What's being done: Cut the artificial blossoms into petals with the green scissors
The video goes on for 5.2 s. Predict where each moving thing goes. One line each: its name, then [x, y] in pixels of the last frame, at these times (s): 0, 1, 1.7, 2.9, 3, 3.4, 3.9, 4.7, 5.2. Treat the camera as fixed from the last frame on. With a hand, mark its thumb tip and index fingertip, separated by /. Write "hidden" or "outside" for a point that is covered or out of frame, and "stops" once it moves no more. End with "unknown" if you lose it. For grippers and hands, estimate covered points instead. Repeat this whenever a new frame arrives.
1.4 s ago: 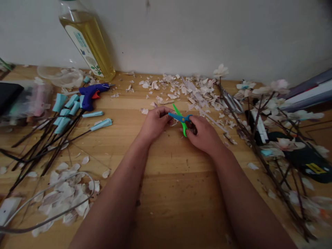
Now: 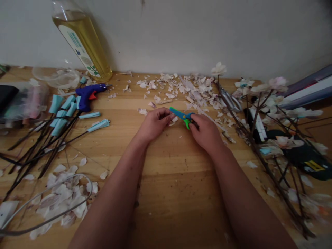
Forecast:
green and blue scissors: [184, 117] [182, 117] [191, 110] [207, 100] [206, 100] [205, 97] [202, 98] [202, 99] [206, 101]
pale pink fabric blossom piece: hidden hidden hidden hidden hidden hidden hidden [166, 96] [161, 112]
left hand: [176, 115]/[173, 119] [175, 113]/[171, 112] [172, 110]/[173, 114] [169, 96]/[173, 94] [168, 94]/[171, 94] [168, 91]/[172, 89] [165, 96]/[166, 96] [168, 98]/[171, 101] [167, 113]/[166, 108]
right hand: [190, 125]/[188, 124] [184, 127]/[184, 122] [192, 119]/[190, 118] [202, 108]/[197, 110] [201, 108]/[196, 109] [199, 108]/[197, 110] [197, 109]/[195, 110] [198, 108]/[195, 110] [200, 108]/[195, 110]

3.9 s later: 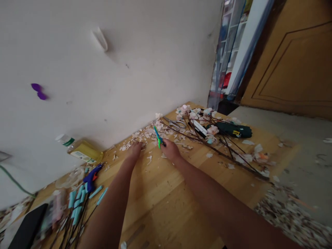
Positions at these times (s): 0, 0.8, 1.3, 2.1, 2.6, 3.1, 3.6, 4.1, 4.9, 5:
green and blue scissors: [159, 138] [159, 138] [161, 138] [157, 148] [156, 149] [153, 152] [158, 145] [156, 148] [149, 162] [150, 160]
pale pink fabric blossom piece: hidden [138, 150] [140, 160] [141, 158] [146, 157] [137, 158] [143, 160] [141, 158] [137, 159] [137, 158]
left hand: [141, 148]/[143, 147] [140, 151]/[143, 151] [143, 160]/[142, 156] [142, 156]/[142, 155] [144, 157]/[147, 155] [137, 157]/[138, 156] [144, 161]/[143, 160] [142, 157]/[140, 160] [137, 157]/[136, 159] [138, 158]/[137, 158]
right hand: [160, 145]/[160, 146] [160, 144]/[160, 146] [159, 144]/[161, 146] [155, 154]/[155, 152] [154, 156]/[155, 154] [156, 157]/[156, 154] [157, 152]/[160, 151] [157, 154]/[159, 153] [155, 167]/[154, 163] [155, 166]/[154, 163]

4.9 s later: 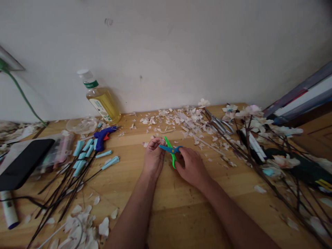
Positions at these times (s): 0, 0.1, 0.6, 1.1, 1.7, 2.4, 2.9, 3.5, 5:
green and blue scissors: [172, 151] [173, 150] [173, 149] [174, 149] [174, 149] [174, 149] [175, 149] [176, 147] [177, 146]
pale pink fabric blossom piece: [163, 142] [164, 142] [164, 142] [166, 142] [166, 142] [166, 142] [167, 143] [169, 142] [172, 143]
left hand: [165, 142]/[160, 141] [167, 142]/[162, 141] [168, 143]/[164, 143] [170, 144]/[166, 142] [170, 144]/[166, 144] [171, 145]/[166, 143] [171, 145]/[167, 145] [169, 143]/[168, 144] [172, 144]/[171, 143]
right hand: [177, 161]/[177, 156] [177, 160]/[177, 156] [178, 159]/[179, 157] [178, 159]/[178, 155] [176, 159]/[177, 156] [175, 159]/[177, 156] [178, 159]/[177, 154] [180, 157]/[179, 152] [183, 155]/[182, 151]

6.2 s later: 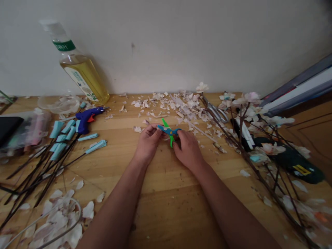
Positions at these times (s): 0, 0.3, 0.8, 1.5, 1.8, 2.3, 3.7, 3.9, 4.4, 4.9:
left hand: [164, 129]/[162, 128] [164, 130]/[161, 128] [163, 130]/[161, 127] [165, 131]/[162, 129] [165, 132]/[162, 129] [166, 130]/[162, 128] [163, 135]/[161, 131] [163, 134]/[161, 132] [164, 134]/[162, 134] [163, 131]/[164, 131]

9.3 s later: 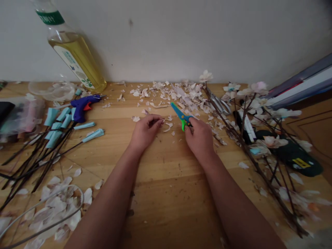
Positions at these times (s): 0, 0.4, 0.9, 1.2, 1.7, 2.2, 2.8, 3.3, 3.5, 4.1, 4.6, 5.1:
green and blue scissors: [182, 117] [171, 124] [170, 124] [170, 124] [180, 118] [170, 125] [172, 124] [173, 125] [173, 125] [174, 126] [171, 127] [169, 126]
right hand: [186, 127]/[184, 127] [176, 134]/[176, 130] [174, 135]/[175, 132] [175, 133]/[175, 132] [182, 129]/[183, 128] [176, 134]/[177, 133] [176, 135]/[177, 131] [179, 133]/[180, 130] [181, 132]/[180, 131] [181, 134]/[182, 131] [177, 135]/[178, 134] [175, 135]/[175, 134]

